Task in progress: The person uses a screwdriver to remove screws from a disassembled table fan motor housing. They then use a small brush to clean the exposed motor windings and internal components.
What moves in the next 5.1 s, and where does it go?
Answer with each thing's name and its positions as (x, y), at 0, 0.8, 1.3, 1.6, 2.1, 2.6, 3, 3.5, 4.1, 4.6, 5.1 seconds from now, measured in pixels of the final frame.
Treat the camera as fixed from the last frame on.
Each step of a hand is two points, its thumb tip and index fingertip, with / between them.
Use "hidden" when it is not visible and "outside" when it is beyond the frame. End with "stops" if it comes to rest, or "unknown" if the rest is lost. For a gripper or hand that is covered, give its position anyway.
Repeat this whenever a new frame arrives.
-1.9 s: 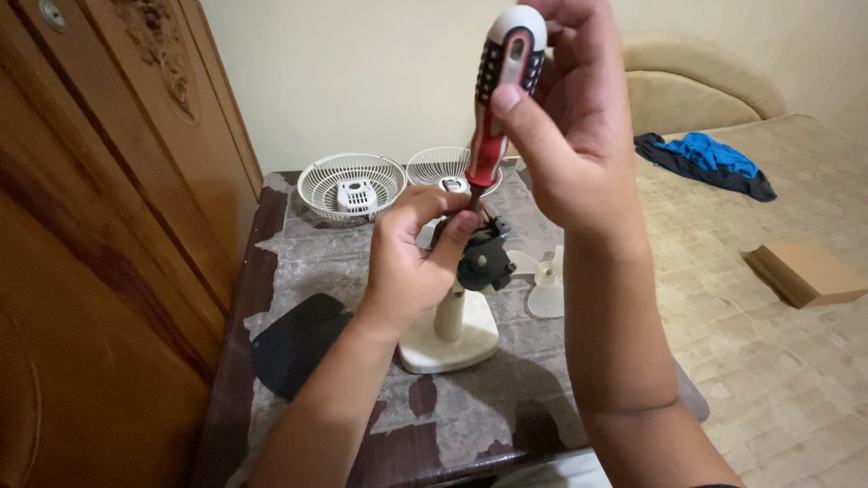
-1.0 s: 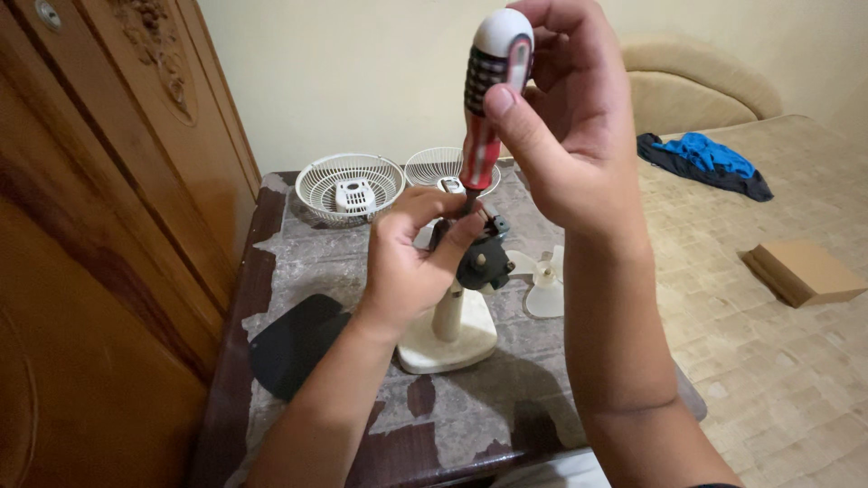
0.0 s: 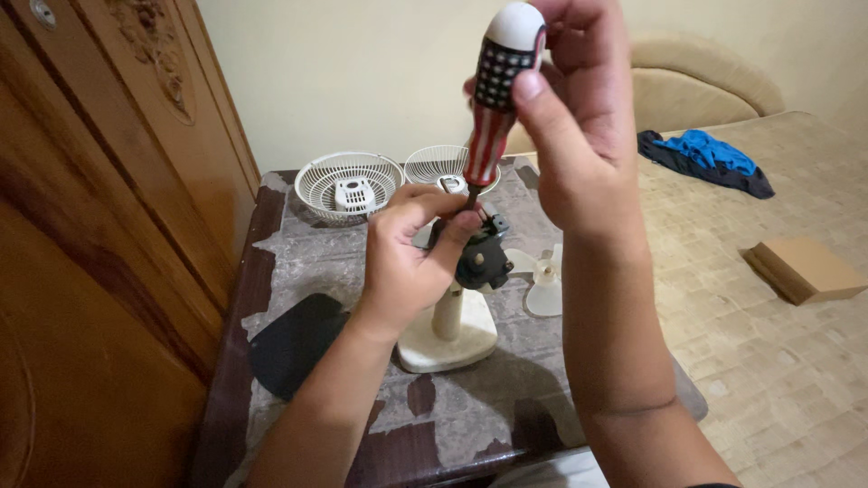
American flag pattern screwdriver: (494, 119) (494, 115) (493, 116) (505, 127) (654, 153) (640, 152) (639, 155) (628, 156) (530, 136) (498, 146) (515, 161)
left hand: (475, 214)/(471, 203) (476, 215)/(475, 207) (485, 220)/(463, 210) (487, 227)/(465, 211) (455, 275)/(457, 248) (455, 260)/(460, 251) (434, 259)/(457, 253) (473, 253)/(478, 239) (480, 176)/(458, 85) (608, 97)/(581, 58) (632, 165)/(584, 102)
right hand: (527, 93)/(541, 27) (508, 88)/outside (484, 112)/outside (466, 182)/(489, 104) (628, 173)/(674, 116) (613, 181)/(668, 117) (612, 185)/(677, 116) (602, 194)/(645, 133) (543, 173)/(529, 120) (485, 235)/(509, 175) (492, 258)/(501, 194)

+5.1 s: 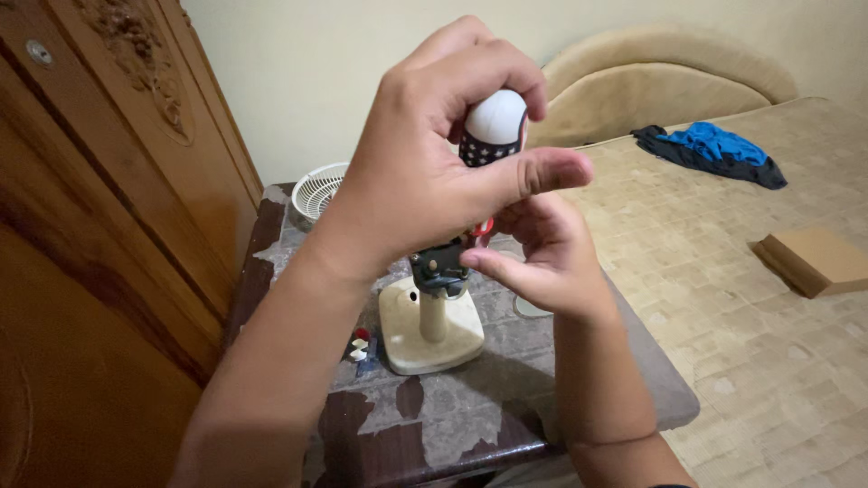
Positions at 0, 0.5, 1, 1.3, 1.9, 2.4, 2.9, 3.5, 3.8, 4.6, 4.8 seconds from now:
American flag pattern screwdriver: (486, 169) (490, 163) (489, 162) (487, 156) (501, 165) (503, 170) (496, 157) (490, 153) (494, 157) (480, 146) (468, 144)
left hand: (583, 171)/(538, 112) (566, 166)/(535, 92) (525, 145)/(545, 44) (519, 172)/(542, 66) (506, 185)/(507, 45) (519, 189)/(525, 60) (509, 181)/(511, 48) (497, 180)/(492, 72) (534, 183)/(503, 75) (526, 170)/(481, 64) (515, 167)/(466, 60)
right hand: (476, 263)/(482, 200) (470, 246)/(474, 186) (465, 243)/(474, 199) (468, 236)/(453, 198) (467, 246)/(464, 213) (464, 249)/(474, 213) (476, 244)/(466, 200) (474, 248)/(469, 207) (466, 279)/(465, 243) (468, 282)/(454, 261) (469, 277)/(464, 267)

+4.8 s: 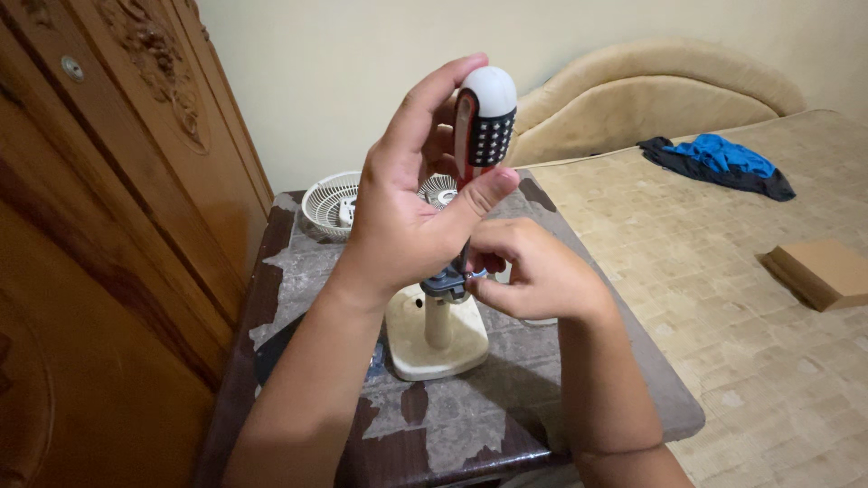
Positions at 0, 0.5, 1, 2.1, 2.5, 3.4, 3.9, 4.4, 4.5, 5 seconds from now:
American flag pattern screwdriver: (479, 156) (476, 159) (470, 165) (462, 163) (457, 167) (463, 169) (461, 167) (467, 168) (463, 169) (475, 172)
left hand: (523, 177)/(477, 77) (517, 182)/(472, 73) (510, 187)/(460, 92) (502, 186)/(441, 86) (494, 189)/(434, 91) (500, 195)/(438, 90) (501, 190)/(434, 87) (509, 195)/(443, 81) (517, 193)/(438, 75) (487, 162)/(452, 59)

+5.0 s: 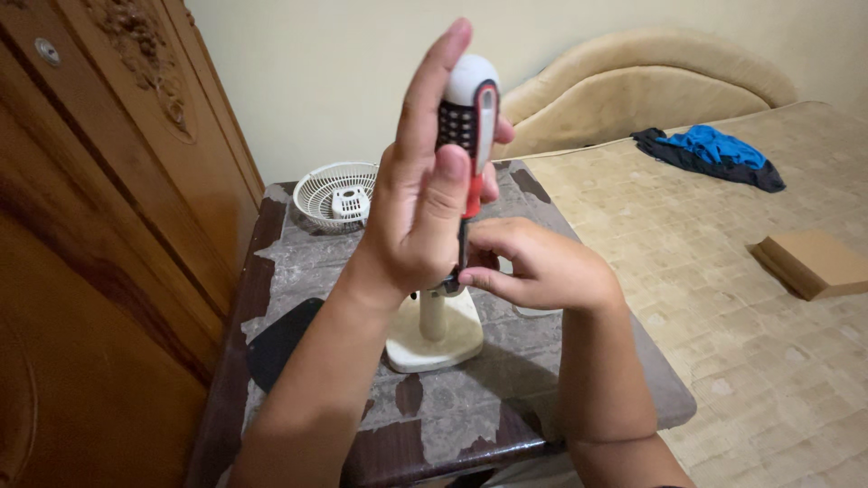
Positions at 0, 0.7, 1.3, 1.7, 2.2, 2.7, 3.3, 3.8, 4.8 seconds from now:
American flag pattern screwdriver: (468, 160) (470, 155) (471, 156) (472, 153) (481, 154) (487, 149) (494, 146) (479, 142) (483, 139)
left hand: (480, 150)/(444, 43) (471, 139)/(459, 34) (488, 149)/(476, 50) (538, 161)/(488, 60) (553, 161)/(497, 55) (507, 141)/(497, 46) (520, 144)/(507, 48) (545, 147)/(491, 33) (544, 149)/(483, 53)
right hand: (461, 285)/(466, 272) (466, 286)/(464, 270) (467, 283)/(464, 269) (468, 281)/(458, 263) (468, 284)/(456, 265) (469, 284)/(461, 268) (468, 282)/(458, 265) (467, 277)/(455, 264) (465, 275)/(449, 261)

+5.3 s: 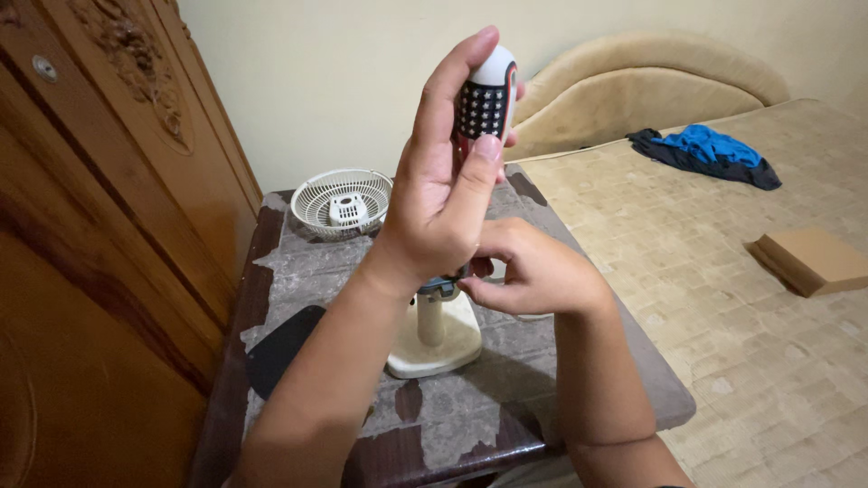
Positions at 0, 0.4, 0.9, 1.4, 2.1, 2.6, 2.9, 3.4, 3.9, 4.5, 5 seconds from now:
American flag pattern screwdriver: (479, 142) (459, 135) (462, 138) (475, 140) (504, 143) (509, 159) (502, 154) (497, 148) (493, 147) (482, 144) (479, 140)
left hand: (497, 141)/(472, 49) (477, 127)/(433, 43) (500, 143)/(455, 55) (512, 142)/(468, 68) (503, 153)/(502, 59) (558, 182)/(516, 81) (519, 170)/(505, 70) (549, 159)/(491, 40) (520, 177)/(454, 44) (490, 176)/(454, 40) (496, 182)/(455, 42)
right hand: (469, 283)/(455, 271) (467, 283)/(459, 277) (469, 281)/(460, 277) (468, 281)/(461, 273) (463, 284)/(456, 274) (468, 283)/(450, 260) (463, 280)/(446, 250) (460, 280)/(445, 249) (464, 281)/(448, 269) (463, 281)/(458, 271) (460, 278)/(448, 265)

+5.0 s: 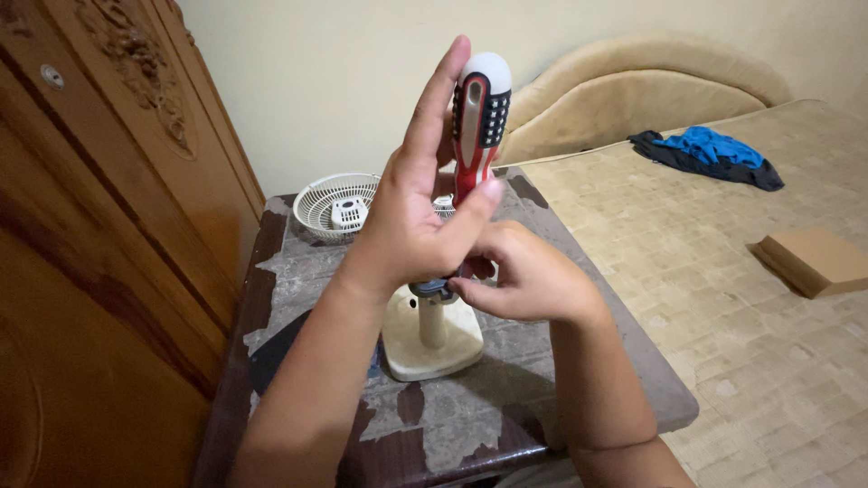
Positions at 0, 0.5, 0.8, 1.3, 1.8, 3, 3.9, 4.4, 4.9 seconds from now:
American flag pattern screwdriver: (475, 149) (480, 149) (476, 149) (495, 158) (488, 151) (500, 153) (346, 162) (315, 214) (334, 228)
left hand: (492, 190)/(450, 55) (505, 195)/(458, 62) (503, 189)/(451, 65) (532, 210)/(467, 89) (537, 206)/(459, 78) (520, 215)/(478, 130) (406, 168)/(381, 146) (362, 204)/(329, 187) (383, 217)/(350, 198)
right hand: (459, 284)/(447, 271) (466, 281)/(447, 267) (469, 282)/(451, 266) (475, 284)/(454, 263) (461, 275)/(451, 248) (473, 278)/(455, 243) (486, 237)/(482, 218) (452, 255)/(446, 235) (470, 257)/(463, 232)

